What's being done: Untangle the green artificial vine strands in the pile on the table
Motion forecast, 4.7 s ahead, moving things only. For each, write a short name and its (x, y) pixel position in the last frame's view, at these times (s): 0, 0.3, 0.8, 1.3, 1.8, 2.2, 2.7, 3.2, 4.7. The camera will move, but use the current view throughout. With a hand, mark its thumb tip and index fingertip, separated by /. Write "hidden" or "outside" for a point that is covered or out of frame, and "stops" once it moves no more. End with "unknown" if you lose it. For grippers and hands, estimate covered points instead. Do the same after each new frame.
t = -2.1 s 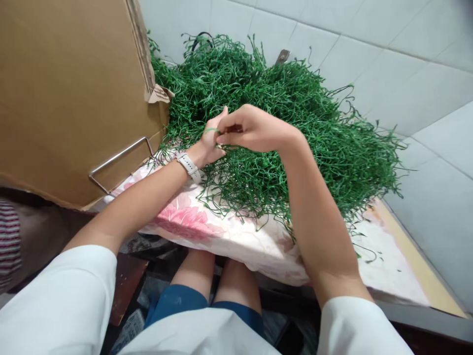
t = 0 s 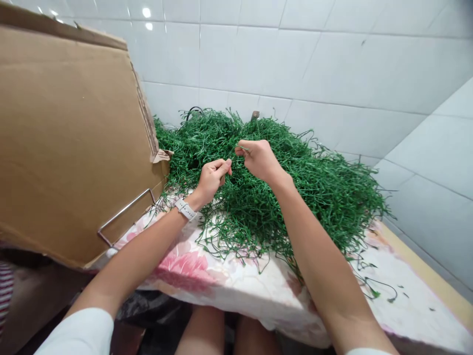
small bunch of green vine strands: (229, 163) (228, 171) (233, 150) (242, 146) (229, 160) (222, 167) (221, 162) (230, 157) (222, 166)
left hand: (235, 156)/(228, 174) (234, 158)/(231, 174) (239, 131)/(231, 150) (244, 138)/(237, 154) (224, 146)/(225, 165) (207, 135)/(214, 153) (221, 147)/(225, 146) (233, 152)/(230, 149) (222, 138)/(224, 155)
right hand: (248, 154)/(243, 155) (285, 139)/(282, 142) (234, 145)/(232, 141) (239, 148)/(249, 148) (239, 157)/(237, 159) (246, 144)/(242, 147) (272, 136)/(274, 140) (227, 161)/(236, 159) (260, 123)/(257, 132)

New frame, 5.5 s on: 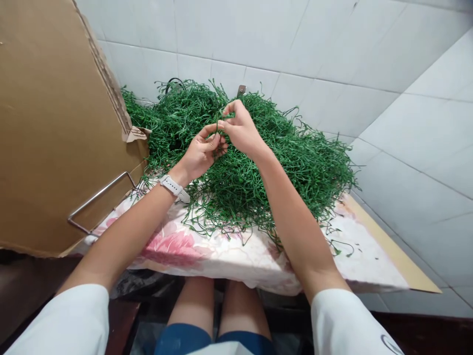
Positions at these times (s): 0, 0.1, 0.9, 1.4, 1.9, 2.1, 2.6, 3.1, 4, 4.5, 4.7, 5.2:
small bunch of green vine strands: (218, 136) (215, 136) (215, 134) (217, 151) (219, 142) (216, 139) (214, 132) (215, 136) (208, 136) (215, 137) (217, 133) (217, 137)
left hand: (222, 132)/(220, 128) (217, 130)/(218, 127) (220, 128)/(220, 135) (220, 135)/(229, 133) (223, 135)/(218, 133) (218, 131)/(213, 131) (212, 124)/(210, 126) (212, 115)/(223, 132) (202, 111)/(209, 131) (215, 119)/(212, 137) (217, 119)/(213, 139) (209, 122)/(209, 138)
right hand: (212, 122)/(225, 117) (213, 124)/(231, 116) (252, 95)/(282, 100) (284, 113)/(288, 109) (221, 153)/(232, 131) (213, 154)/(221, 134) (220, 143)/(227, 122) (221, 130)/(234, 115) (229, 143)/(232, 123) (217, 147)/(216, 133) (217, 134)/(219, 128) (204, 118)/(229, 116)

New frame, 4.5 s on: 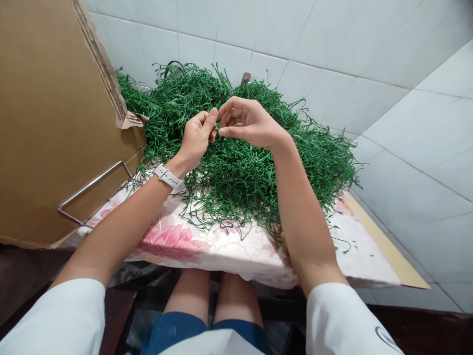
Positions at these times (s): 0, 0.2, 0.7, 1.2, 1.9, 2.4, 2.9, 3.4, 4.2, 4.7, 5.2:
small bunch of green vine strands: (217, 126) (219, 122) (219, 127) (205, 128) (213, 120) (197, 131) (203, 120) (192, 113) (219, 122) (212, 119) (207, 114)
left hand: (218, 106)/(213, 127) (220, 106)/(215, 128) (211, 109)/(211, 128) (207, 100)/(206, 122) (220, 115)/(214, 119) (205, 122)/(194, 120) (207, 106)/(205, 114) (194, 100)/(198, 107) (220, 112)/(213, 120) (218, 109)/(208, 121) (216, 102)/(208, 117)
right hand: (219, 137)/(219, 122) (220, 122)/(222, 116) (207, 103)/(234, 103) (270, 93)/(276, 90) (215, 94)/(220, 112) (234, 64)/(244, 86) (264, 101)/(274, 104) (214, 148)/(214, 139) (215, 124)/(228, 129) (227, 117)/(238, 126) (292, 108)/(292, 110)

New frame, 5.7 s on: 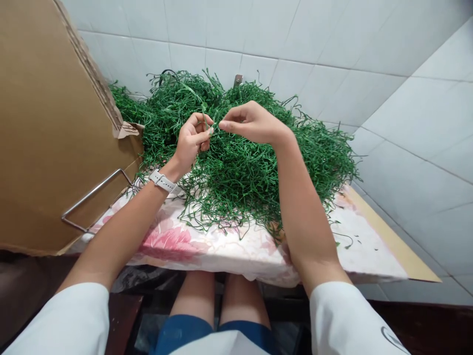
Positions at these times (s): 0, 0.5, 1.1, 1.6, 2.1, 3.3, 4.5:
small bunch of green vine strands: (208, 120) (210, 122) (210, 128) (212, 131) (221, 123) (211, 124) (225, 140)
left hand: (218, 129)/(208, 125) (217, 137)/(209, 126) (219, 140)/(212, 126) (216, 140)/(209, 126) (216, 128)/(217, 133) (216, 132)/(218, 136) (238, 145)/(232, 157)
right hand: (215, 130)/(227, 135) (217, 124)/(227, 129) (265, 89)/(267, 108) (221, 130)/(230, 134) (224, 138)/(232, 137) (274, 104)/(269, 106) (277, 110)/(271, 113)

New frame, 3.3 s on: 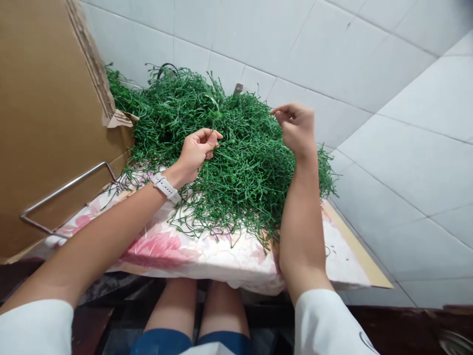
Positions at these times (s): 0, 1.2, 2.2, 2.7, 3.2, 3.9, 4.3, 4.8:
small bunch of green vine strands: (215, 126) (230, 145) (205, 137) (207, 139) (220, 130) (217, 128) (213, 131) (221, 128)
left hand: (218, 135)/(221, 140) (244, 152)/(234, 162) (213, 114)/(218, 143) (201, 113)/(209, 143) (221, 132)/(216, 139) (218, 152)/(214, 150) (222, 135)/(219, 143) (219, 131)/(219, 138)
right hand: (275, 116)/(271, 118) (277, 123)/(271, 125) (258, 128)/(266, 133) (201, 147)/(219, 147) (217, 112)/(226, 122) (227, 142)/(227, 138) (264, 120)/(264, 117) (225, 108)/(225, 124)

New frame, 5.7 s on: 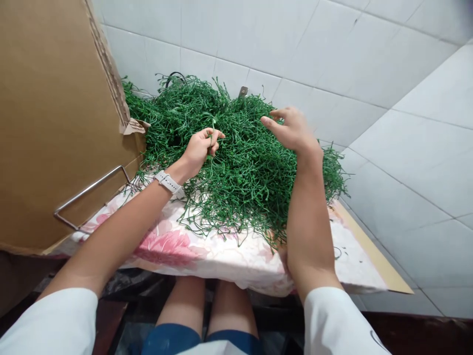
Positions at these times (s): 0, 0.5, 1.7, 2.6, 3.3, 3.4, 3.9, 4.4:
small bunch of green vine strands: (213, 134) (209, 135) (216, 125) (207, 139) (195, 137) (199, 138) (210, 137) (204, 136)
left hand: (219, 134)/(221, 139) (219, 138)/(216, 128) (213, 132)/(216, 129) (203, 123)/(202, 122) (202, 130)/(198, 127) (200, 127)/(197, 124) (211, 139)/(209, 125) (205, 131)/(202, 121)
right hand: (261, 118)/(265, 120) (210, 154)/(214, 146) (217, 136)/(228, 145) (212, 153)/(208, 141) (205, 148)/(195, 138) (203, 149)/(200, 144) (216, 141)/(224, 142) (239, 113)/(240, 119)

